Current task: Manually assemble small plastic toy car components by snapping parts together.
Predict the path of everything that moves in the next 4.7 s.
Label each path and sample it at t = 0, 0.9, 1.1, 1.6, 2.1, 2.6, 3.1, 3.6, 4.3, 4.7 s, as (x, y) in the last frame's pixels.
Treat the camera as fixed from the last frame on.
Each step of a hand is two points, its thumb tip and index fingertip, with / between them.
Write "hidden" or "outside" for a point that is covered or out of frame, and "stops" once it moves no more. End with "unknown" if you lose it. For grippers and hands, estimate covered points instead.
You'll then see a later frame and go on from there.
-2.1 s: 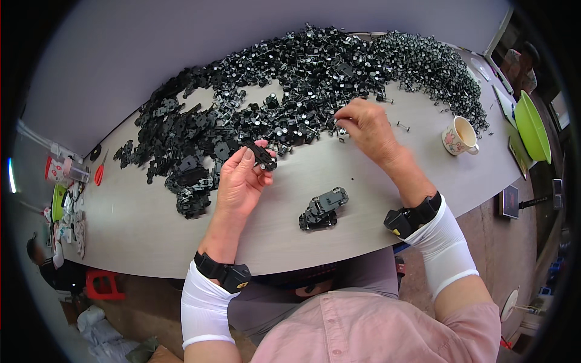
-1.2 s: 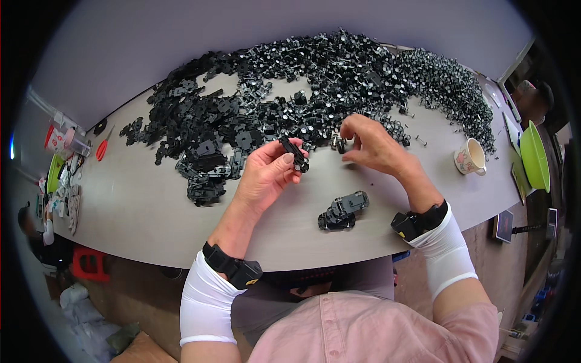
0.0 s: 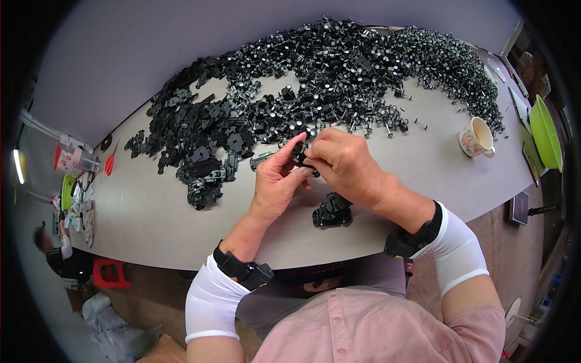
black toy car chassis: (304, 157) (318, 198) (321, 200) (315, 207) stops
black toy car chassis: (261, 161) (261, 161) (261, 161) (270, 159) (292, 167) (294, 172) (281, 149) (277, 151) (286, 154) (287, 151)
metal axle with wheels: hidden hidden hidden (322, 147) (303, 161) (302, 169) (296, 153) (292, 157) (298, 162) (300, 160)
metal axle with wheels: hidden hidden hidden hidden hidden hidden hidden (309, 136) (305, 137) (291, 143)
left hand: (312, 171)/(305, 136) (317, 205)/(325, 181) (321, 202)/(330, 180) (272, 165)/(262, 156) (294, 172)/(299, 166) (292, 170)/(298, 169) (283, 155)/(283, 139) (282, 151)/(284, 143) (291, 159)/(291, 140) (293, 159)/(290, 134)
right hand: (313, 160)/(312, 155) (325, 156)/(309, 152) (328, 157)/(310, 153) (325, 159)/(321, 143) (313, 168)/(299, 151) (309, 176)/(296, 158) (305, 159)/(299, 146) (314, 140)/(316, 130) (313, 137)/(305, 129) (303, 144)/(300, 134)

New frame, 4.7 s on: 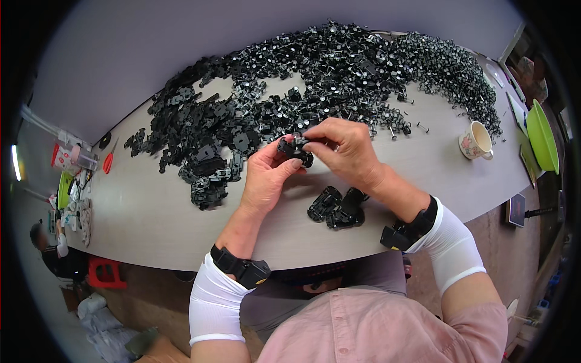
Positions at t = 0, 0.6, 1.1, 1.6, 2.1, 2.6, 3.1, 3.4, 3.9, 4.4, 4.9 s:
black toy car chassis: (295, 151) (298, 155) (290, 162) (323, 192) (314, 199) stops
metal axle with wheels: (307, 160) (304, 165) (302, 171) hidden hidden hidden hidden hidden hidden hidden hidden
metal axle with wheels: (299, 142) (296, 151) (280, 152) hidden hidden hidden hidden hidden hidden hidden hidden
metal axle with wheels: hidden hidden hidden hidden hidden hidden hidden (287, 157) (307, 147) (312, 136) (316, 134)
left hand: (300, 159)/(297, 134) (308, 163)/(304, 136) (291, 154)/(298, 150) (326, 195)/(334, 176) (290, 158)/(292, 153) (283, 158)/(283, 146) (299, 162)/(292, 150) (292, 159)/(291, 152) (298, 152)/(297, 150) (246, 143)/(231, 133) (259, 148)/(264, 144)
right hand: (311, 144)/(308, 134) (307, 157)/(312, 153) (333, 119)/(333, 114) (330, 152)/(324, 138) (330, 139)/(332, 137) (327, 146)/(321, 143) (329, 134)/(325, 133) (323, 139)/(317, 135) (311, 153)/(303, 146) (317, 139)/(311, 132) (322, 134)/(315, 127)

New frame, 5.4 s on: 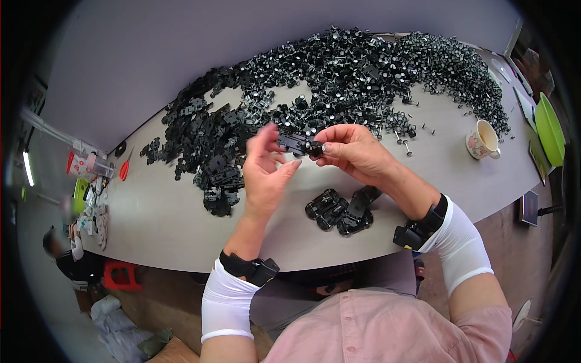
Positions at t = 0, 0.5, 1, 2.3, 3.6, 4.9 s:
black toy car chassis: (298, 144) (301, 155) (304, 159) (313, 159) (333, 199) hidden
black toy car chassis: (364, 200) (364, 200) (364, 200) (364, 200) (356, 216) hidden
metal axle with wheels: (315, 150) (315, 162) hidden hidden hidden hidden
left hand: (295, 162)/(282, 130) (307, 164)/(300, 136) (316, 167)/(309, 140) (305, 161)/(304, 156) (334, 234)/(332, 181) (273, 281)/(269, 267)
right hand: (321, 147)/(313, 143) (320, 150)/(317, 142) (318, 167)/(319, 164) (415, 147)/(411, 129) (376, 229)/(354, 180) (347, 273)/(320, 274)

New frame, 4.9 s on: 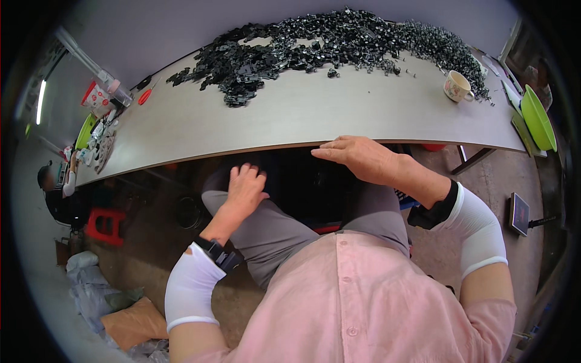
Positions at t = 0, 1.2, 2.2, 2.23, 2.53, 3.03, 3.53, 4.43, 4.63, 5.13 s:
left hand: (265, 195)/(264, 176) (290, 210)/(287, 196) (267, 115)/(265, 109) (259, 110)/(256, 103) (250, 84)/(243, 76) (228, 70)/(223, 62) (237, 76)/(232, 67) (259, 36)/(250, 20) (278, 68)/(269, 56) (293, 83)/(288, 53)
right hand: (341, 159)/(316, 151) (360, 125)/(357, 109) (361, 129)/(353, 114) (360, 130)/(351, 116) (361, 80)/(354, 69) outside outside outside (460, 2)/outside outside

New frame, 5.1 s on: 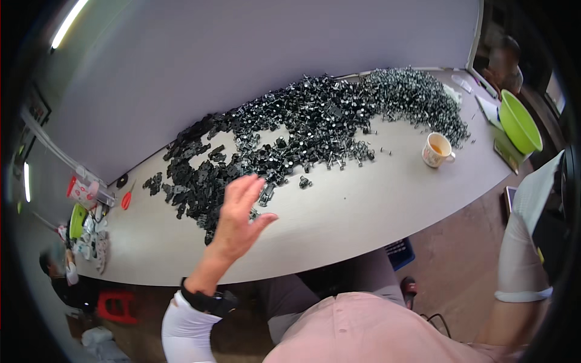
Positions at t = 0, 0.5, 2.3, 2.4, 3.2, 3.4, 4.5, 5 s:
black toy car chassis: hidden hidden hidden hidden (279, 208) (296, 203) (300, 204) (304, 193)
left hand: (275, 215)/(262, 181) (276, 216)/(268, 189) (264, 189)/(260, 175) (264, 195)/(260, 181) (283, 217)/(272, 207) (298, 213)/(288, 202) (298, 196)/(299, 196) (301, 194)/(302, 193)
right hand: (509, 120)/(473, 88) (431, 114)/(397, 96) (359, 174)/(346, 162) (358, 175)/(345, 162) (330, 193)/(316, 182) (315, 195)/(308, 187) (346, 179)/(345, 178) (318, 194)/(308, 180)

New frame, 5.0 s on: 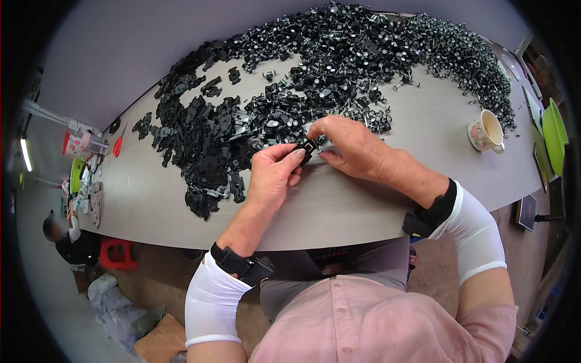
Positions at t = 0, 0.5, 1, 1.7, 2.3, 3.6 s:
black toy car chassis: (306, 150) (308, 154) (305, 150) (282, 161) (300, 161) (299, 160)
metal axle with wheels: (315, 143) (315, 149) (319, 143) (299, 162) (316, 166) hidden
left hand: (302, 150)/(304, 148) (302, 150)/(305, 151) (295, 161)/(299, 148) (275, 163)/(277, 148) (295, 166)/(295, 147) (305, 170)/(297, 137)
right hand: (325, 154)/(314, 135) (324, 156)/(313, 136) (322, 151)/(315, 131) (343, 119)/(339, 110) (340, 128)/(334, 128) (313, 165)/(312, 161)

